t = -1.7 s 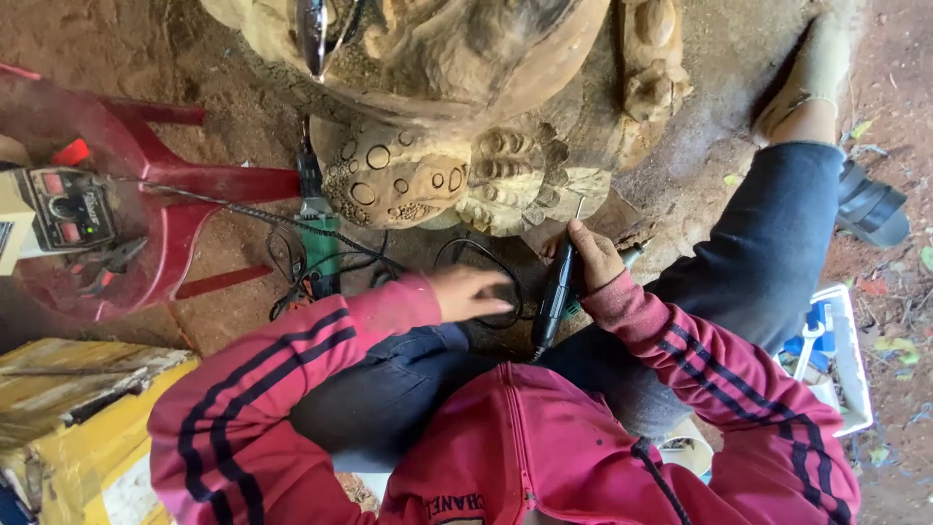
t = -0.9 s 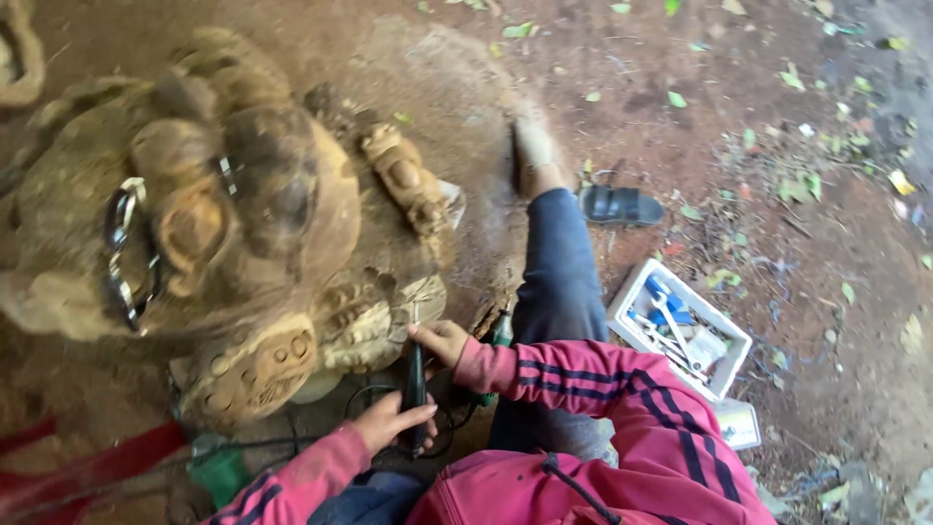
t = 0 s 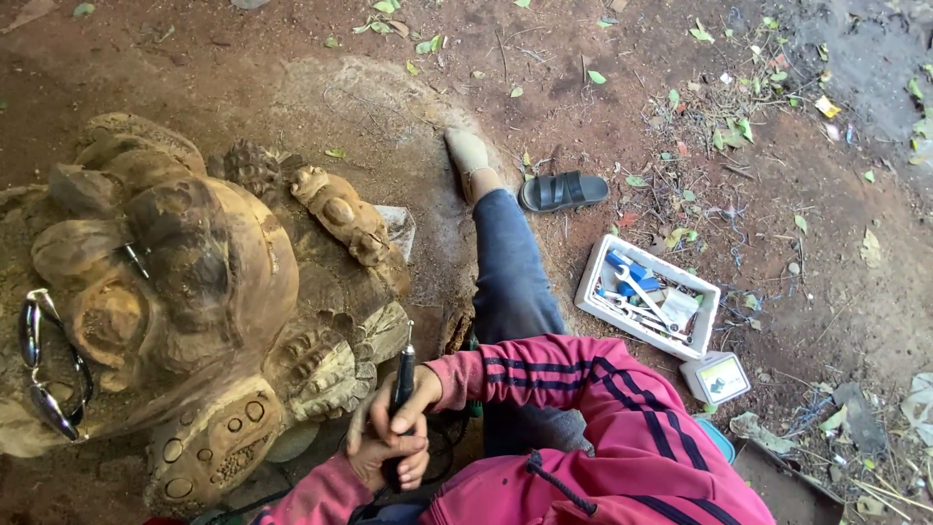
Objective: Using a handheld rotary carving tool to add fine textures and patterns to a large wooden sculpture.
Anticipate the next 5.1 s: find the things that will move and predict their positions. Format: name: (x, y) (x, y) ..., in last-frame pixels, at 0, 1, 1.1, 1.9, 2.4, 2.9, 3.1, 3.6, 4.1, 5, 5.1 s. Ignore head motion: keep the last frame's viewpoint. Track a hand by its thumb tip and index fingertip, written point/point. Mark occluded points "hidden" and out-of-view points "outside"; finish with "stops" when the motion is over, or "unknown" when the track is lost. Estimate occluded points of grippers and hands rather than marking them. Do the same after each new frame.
black handheld rotary carving tool: (401, 405) (384, 387) (385, 390) (390, 389) (409, 387) (416, 414) (414, 407) (429, 349) (440, 311) (420, 342) (423, 356)
left hand: (402, 433)/(397, 437) (411, 402)/(404, 412) (409, 406)/(405, 414) (412, 410)/(407, 414) (443, 414)/(434, 420) (453, 437)/(439, 437) (452, 438)/(442, 440) (444, 430)/(443, 460) (437, 436)/(431, 466) outside outside
right hand: (395, 425)/(404, 434) (362, 372)/(355, 364) (374, 334)/(359, 311) (377, 346)/(365, 297) (381, 414)/(370, 430) (410, 434)/(372, 452) (409, 423)/(370, 445) (431, 321)/(388, 338) (444, 280)/(420, 292) (410, 312)/(399, 333) (413, 326)/(401, 350)

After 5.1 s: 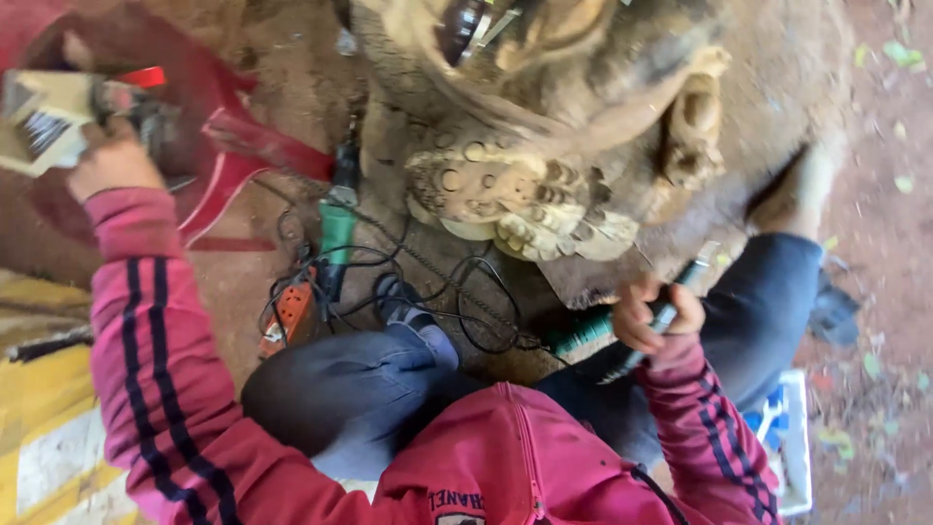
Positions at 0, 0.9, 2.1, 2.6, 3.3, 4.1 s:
black handheld rotary carving tool: (659, 321) (573, 334) (564, 333) (562, 334) (561, 337) (549, 330)
left hand: (114, 131)/(116, 133) (120, 130)/(110, 124) (164, 125)/(155, 118) (162, 127)/(156, 122) (151, 126)/(150, 125) (291, 192)/(285, 213)
right hand: (679, 292)/(654, 297) (566, 306)/(550, 315) (556, 305)/(540, 315) (556, 305)/(539, 314) (554, 306)/(538, 316) (541, 301)/(523, 310)

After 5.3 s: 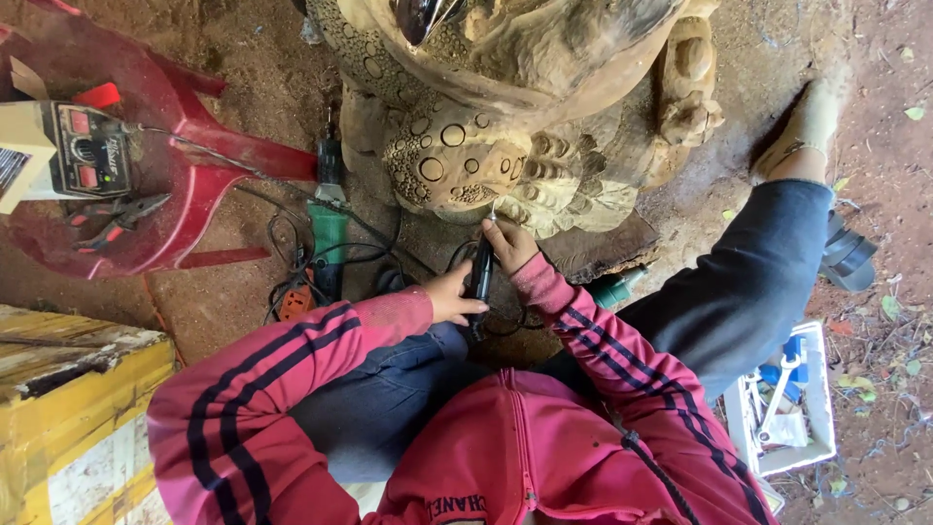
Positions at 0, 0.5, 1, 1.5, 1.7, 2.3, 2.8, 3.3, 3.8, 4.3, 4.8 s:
black handheld rotary carving tool: (481, 277) (484, 278) (493, 279) (494, 278) (493, 282) (495, 275) (486, 281) (467, 269) (466, 271) (443, 277) (446, 271)
left hand: (490, 309)/(468, 257) (492, 311)/(469, 262) (502, 312)/(476, 267) (506, 309)/(479, 267) (507, 314)/(480, 269) (506, 309)/(481, 266) (500, 314)/(480, 272) (488, 287)/(468, 264) (479, 294)/(470, 276) (457, 291)/(444, 278) (460, 283)/(448, 274)
right hand: (485, 221)/(483, 244) (482, 224)/(486, 249) (481, 227)/(487, 254) (486, 225)/(483, 250) (483, 228)/(485, 252) (485, 223)/(479, 249) (472, 233)/(476, 250) (469, 226)/(478, 240) (463, 231)/(474, 247) (438, 242)/(444, 251) (441, 235)/(441, 241)

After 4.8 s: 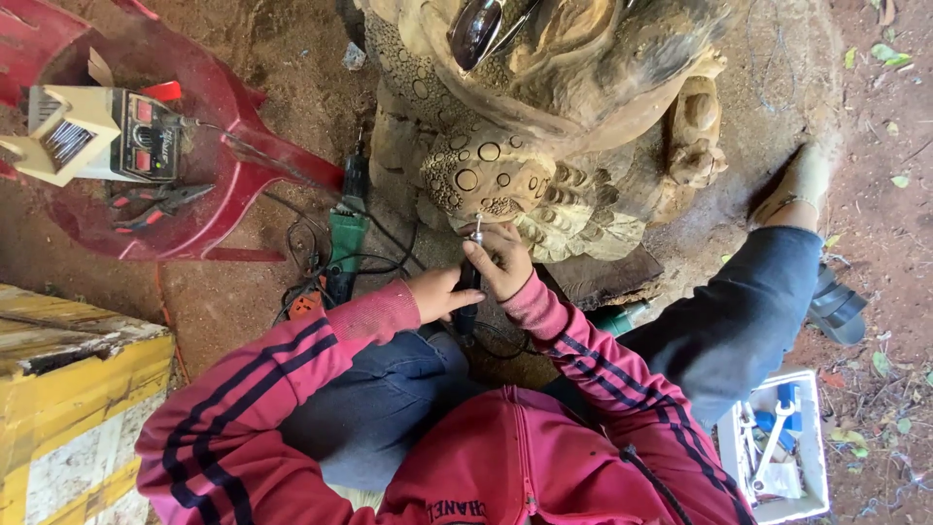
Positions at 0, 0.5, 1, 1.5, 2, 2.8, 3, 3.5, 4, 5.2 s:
black handheld rotary carving tool: (468, 281) (470, 286) (472, 284) (473, 285) (508, 284) (516, 280) (516, 279) (511, 277) (510, 278) (513, 301)
left hand: (479, 295)/(466, 287) (481, 299)/(469, 290) (485, 293)/(478, 276) (488, 294)/(479, 279) (519, 298)/(510, 281) (530, 288)/(519, 276) (530, 288)/(520, 277) (524, 283)/(513, 269) (521, 283)/(513, 266) (518, 321)/(503, 301)
right hand: (470, 245)/(468, 251) (464, 249)/(466, 258) (464, 247)/(469, 256) (466, 247)/(475, 258) (514, 236)/(506, 254) (514, 227)/(508, 249) (513, 227)/(509, 248) (504, 222)/(506, 249) (513, 221)/(514, 248) (534, 253)/(527, 271)

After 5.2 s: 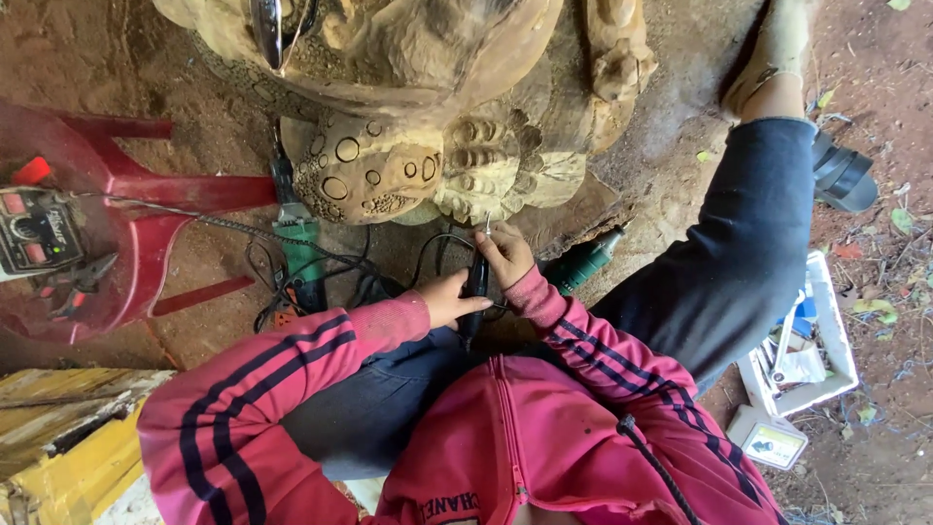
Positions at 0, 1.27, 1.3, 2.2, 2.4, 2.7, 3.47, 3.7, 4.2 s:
black handheld rotary carving tool: (477, 286) (471, 276) (471, 276) (463, 274) (462, 275) (460, 275) (459, 276) (466, 275) (469, 281)
left hand: (487, 303)/(474, 283) (477, 298)/(462, 278) (478, 300)/(463, 280) (471, 299)/(454, 276) (468, 299)/(454, 274) (466, 298)/(451, 270) (470, 293)/(454, 272) (475, 293)/(464, 278) (485, 292)/(471, 282)
right hand: (479, 234)/(480, 252) (474, 233)/(474, 243) (475, 233)/(475, 242) (466, 236)/(468, 246) (470, 236)/(464, 238) (468, 237)/(465, 243) stops

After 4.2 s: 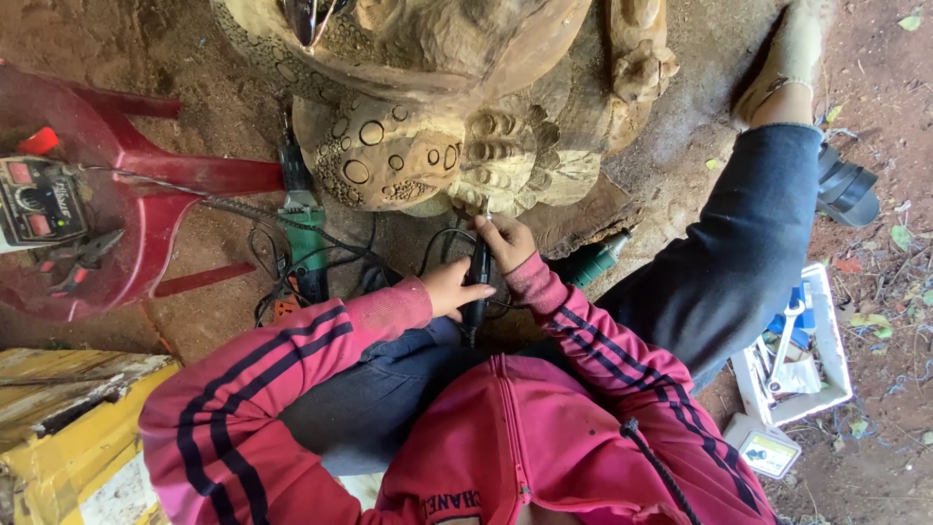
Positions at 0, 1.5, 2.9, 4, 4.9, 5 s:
black handheld rotary carving tool: (477, 277) (476, 278) (478, 263) (497, 262) (472, 277) (471, 279)
left hand: (492, 289)/(478, 278) (486, 296)/(475, 279) (497, 287)/(483, 261) (502, 290)/(487, 261) (484, 300)/(473, 280) (483, 301)/(472, 280)

